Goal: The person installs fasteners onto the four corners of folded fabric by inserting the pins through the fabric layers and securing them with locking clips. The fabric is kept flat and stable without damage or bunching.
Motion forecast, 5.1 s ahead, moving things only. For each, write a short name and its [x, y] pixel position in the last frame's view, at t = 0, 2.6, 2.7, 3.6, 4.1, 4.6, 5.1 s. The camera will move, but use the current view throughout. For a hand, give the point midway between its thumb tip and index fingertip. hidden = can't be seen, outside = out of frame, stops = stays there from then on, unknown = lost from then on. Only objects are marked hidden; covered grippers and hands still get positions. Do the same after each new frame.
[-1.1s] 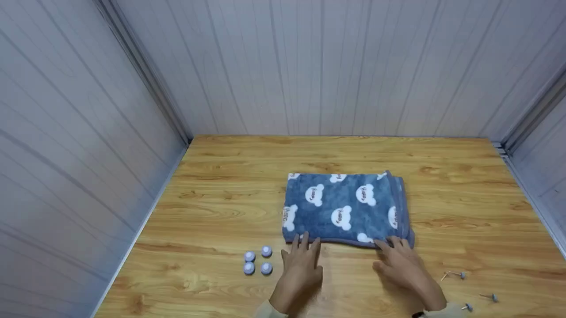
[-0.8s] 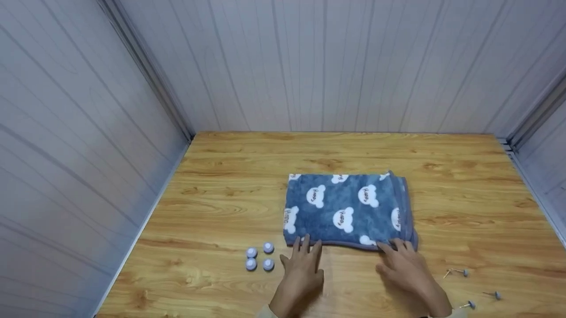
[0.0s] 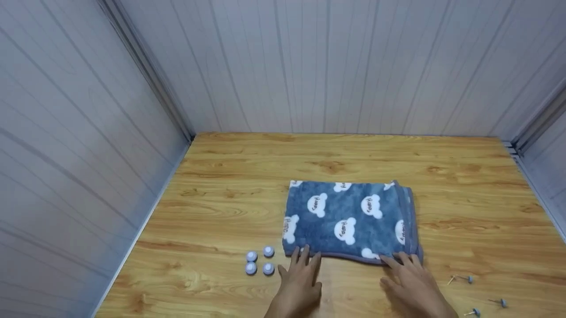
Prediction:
metal fastener pin with round head: [473, 313] hidden hidden hidden [451, 271] [441, 263] [430, 252]
left hand: [317, 267] [389, 267] [391, 266] [392, 244] [390, 234] [388, 232] [386, 229]

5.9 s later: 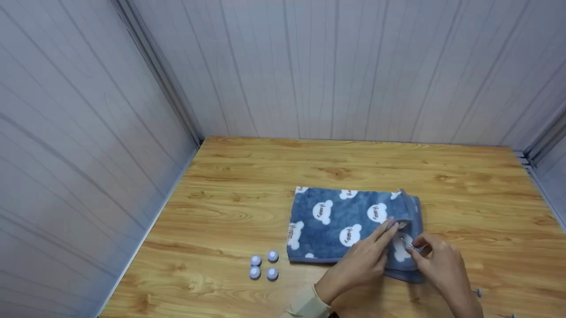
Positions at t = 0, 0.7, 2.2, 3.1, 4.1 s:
left hand: [389, 234] [391, 240] [392, 257] [353, 263] [315, 255]
right hand: [407, 246] [395, 237] stops

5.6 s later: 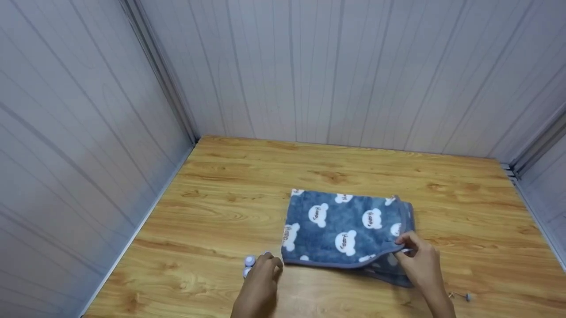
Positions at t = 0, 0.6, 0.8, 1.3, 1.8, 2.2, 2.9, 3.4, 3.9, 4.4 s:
round pale blue locking clip: hidden [275, 274] [277, 274] [281, 272] [284, 268] [289, 262] [309, 244] [321, 236] [328, 234] [339, 232]
left hand: [277, 270] [274, 273] [276, 272] [284, 269] [288, 268] [290, 262] [310, 245] [321, 236] [328, 232] [341, 231]

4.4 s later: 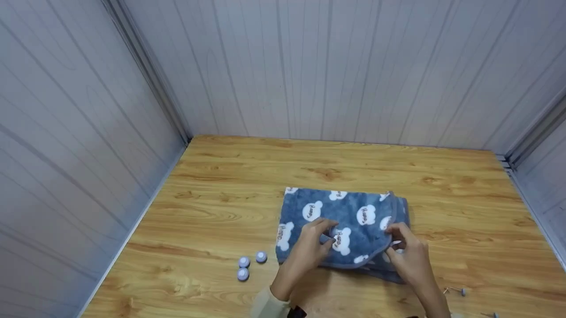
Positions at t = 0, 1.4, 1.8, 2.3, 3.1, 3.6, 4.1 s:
round pale blue locking clip: [332, 231] [353, 234] [356, 236] [358, 238] hidden hidden hidden
left hand: [334, 230] [355, 232] [358, 233] [359, 235] [362, 244] [359, 245] [334, 216]
right hand: [383, 236] [374, 236] [374, 237] [373, 238] [366, 240] [382, 230] [365, 211]

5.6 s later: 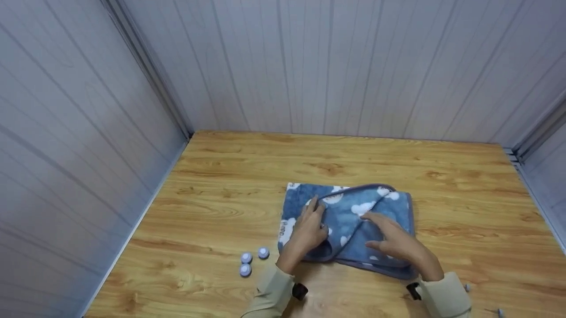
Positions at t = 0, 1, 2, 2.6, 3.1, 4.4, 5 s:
metal fastener pin with round head: [447, 288] [447, 288] [447, 288] [450, 288] [444, 290] [446, 288] [432, 262]
left hand: [323, 212] [364, 259] [395, 270] [397, 261] [395, 258] [395, 249] [390, 233]
right hand: [360, 228] [387, 245] [444, 285] [443, 286] [441, 288] [442, 285] [429, 261]

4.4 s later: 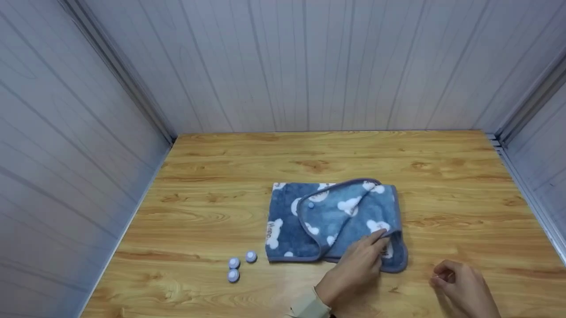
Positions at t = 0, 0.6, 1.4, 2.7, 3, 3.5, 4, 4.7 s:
metal fastener pin with round head: [433, 279] [418, 255] [393, 230] hidden hidden hidden hidden hidden
left hand: [382, 244] [376, 229] [373, 224] [380, 237] [366, 242] [329, 242] [270, 238] [255, 248]
right hand: [430, 277] [415, 253] [393, 230] [380, 222] [380, 225] stops

